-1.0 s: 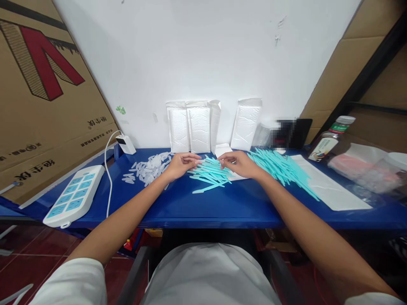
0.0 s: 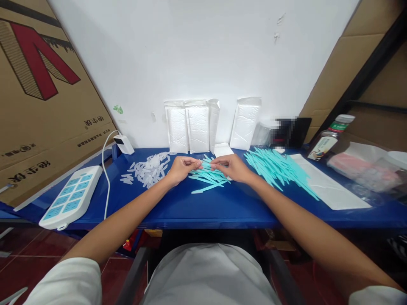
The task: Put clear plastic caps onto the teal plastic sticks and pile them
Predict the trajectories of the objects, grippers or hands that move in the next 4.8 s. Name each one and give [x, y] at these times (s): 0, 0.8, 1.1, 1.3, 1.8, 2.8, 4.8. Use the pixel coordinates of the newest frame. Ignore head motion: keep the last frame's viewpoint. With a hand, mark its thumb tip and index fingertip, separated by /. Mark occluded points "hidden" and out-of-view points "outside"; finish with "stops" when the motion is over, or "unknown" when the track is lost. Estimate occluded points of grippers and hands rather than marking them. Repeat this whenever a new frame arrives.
clear plastic cap: hidden hidden hidden [175, 157] [181, 157] [199, 162] hidden
left hand: [203, 162]/[201, 165] [173, 158]/[174, 154] [176, 157]/[176, 156] [176, 159]/[177, 159] [181, 160]/[180, 161] [201, 164]/[200, 162] unknown
right hand: [211, 166]/[208, 167] [242, 161]/[248, 159] [244, 163]/[244, 163] [243, 164]/[248, 163] unknown

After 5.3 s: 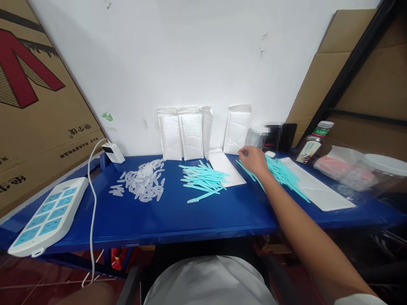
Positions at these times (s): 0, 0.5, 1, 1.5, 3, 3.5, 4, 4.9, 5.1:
teal plastic stick: hidden hidden hidden [242, 168] [221, 164] [221, 163] [221, 164] [220, 164] [215, 162]
clear plastic cap: hidden hidden hidden [167, 164] [196, 163] [192, 193] [193, 194] [196, 164] [192, 162]
right hand: [241, 153]/[239, 154] [245, 157]/[244, 158] [243, 167]/[245, 167] [242, 164]/[244, 165] [217, 163]/[214, 165] stops

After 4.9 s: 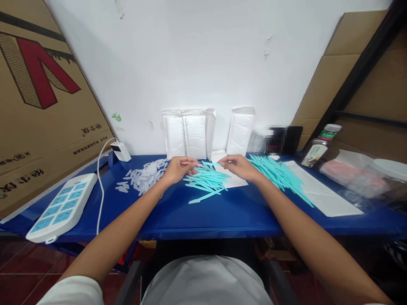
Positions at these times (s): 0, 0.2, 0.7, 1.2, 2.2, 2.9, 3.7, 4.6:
white padded mailer: [228, 173] [228, 173] [228, 173] [228, 173] [228, 173] [228, 169] [232, 139] [222, 135]
teal plastic stick: [222, 164] [217, 162] [210, 164] hidden hidden hidden hidden hidden
left hand: [200, 163]/[198, 164] [198, 160]/[196, 163] [202, 162]/[200, 166] [207, 176]/[204, 160] [210, 191]/[210, 170] [209, 192]/[209, 173] [213, 189]/[212, 174] unknown
right hand: [220, 163]/[218, 165] [219, 162]/[217, 164] [215, 166]/[211, 166] [210, 170]/[206, 171] [221, 164]/[218, 164] [224, 166]/[233, 163] [236, 144]/[235, 146] [270, 141]/[271, 142]

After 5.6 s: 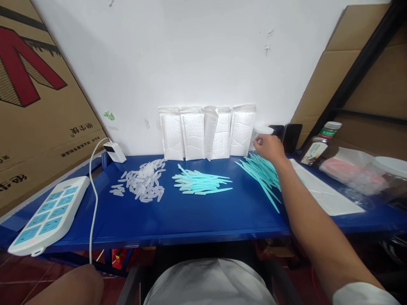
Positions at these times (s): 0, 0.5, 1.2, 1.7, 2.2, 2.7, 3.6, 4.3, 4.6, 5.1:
teal plastic stick: hidden [245, 167] [238, 167] [238, 164] [234, 162] [212, 161] [207, 164] [205, 168] [206, 169] hidden
clear plastic cap: hidden hidden [161, 189] [168, 170] [188, 161] [194, 164] [191, 164] [193, 168] [196, 168] hidden
right hand: [254, 142]/[255, 144] [243, 166]/[248, 166] [237, 169]/[240, 169] [235, 164]/[236, 162] [232, 163]/[234, 165] [211, 162]/[211, 162] [210, 166]/[205, 164] [207, 169]/[202, 168] [205, 169]/[203, 169] [217, 161]/[216, 164]

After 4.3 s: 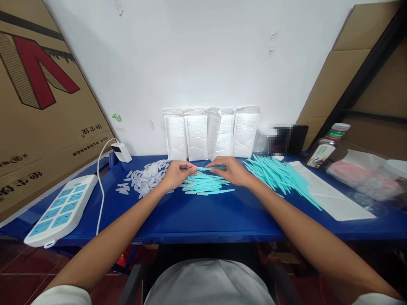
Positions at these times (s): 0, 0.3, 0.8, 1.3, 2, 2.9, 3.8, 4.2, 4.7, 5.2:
teal plastic stick: hidden hidden hidden [249, 175] [220, 159] [211, 169] [209, 171] hidden hidden hidden
clear plastic cap: [169, 191] [169, 191] [170, 191] [169, 192] [190, 164] [194, 169] [199, 171] hidden hidden hidden
left hand: [200, 168]/[197, 171] [201, 168]/[200, 169] [171, 195]/[169, 189] [171, 197]/[169, 190] [191, 166]/[191, 165] [196, 168]/[195, 168] [199, 170]/[198, 171] [184, 163]/[183, 162] [170, 180]/[166, 177] [171, 186]/[165, 184]
right hand: [210, 170]/[205, 169] [208, 170]/[205, 169] [219, 162]/[218, 165] [245, 174]/[250, 172] [221, 159]/[217, 159] [213, 171]/[207, 169] [210, 171]/[203, 170] [213, 168]/[209, 169] [242, 176]/[250, 174] [248, 183]/[252, 180]

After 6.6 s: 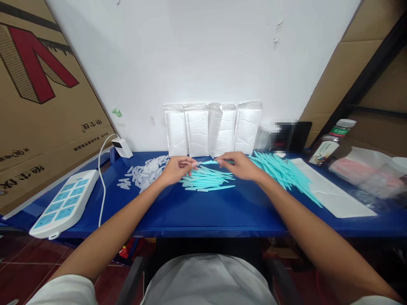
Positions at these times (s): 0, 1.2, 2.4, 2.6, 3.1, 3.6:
teal plastic stick: [215, 162] [206, 166] hidden hidden hidden hidden
teal plastic stick: hidden hidden [252, 173] [241, 171] [220, 160] [212, 166]
clear plastic cap: hidden hidden [173, 161] [183, 160] [196, 163] [198, 166]
left hand: [199, 164]/[197, 165] [196, 162]/[195, 159] [174, 165]/[171, 165] [185, 163]/[181, 163] [196, 164]/[196, 164] [199, 168]/[200, 167]
right hand: [218, 161]/[215, 166] [211, 166]/[207, 165] [247, 174]/[253, 173] [234, 169]/[239, 170] [221, 160]/[215, 161] [215, 167]/[211, 167]

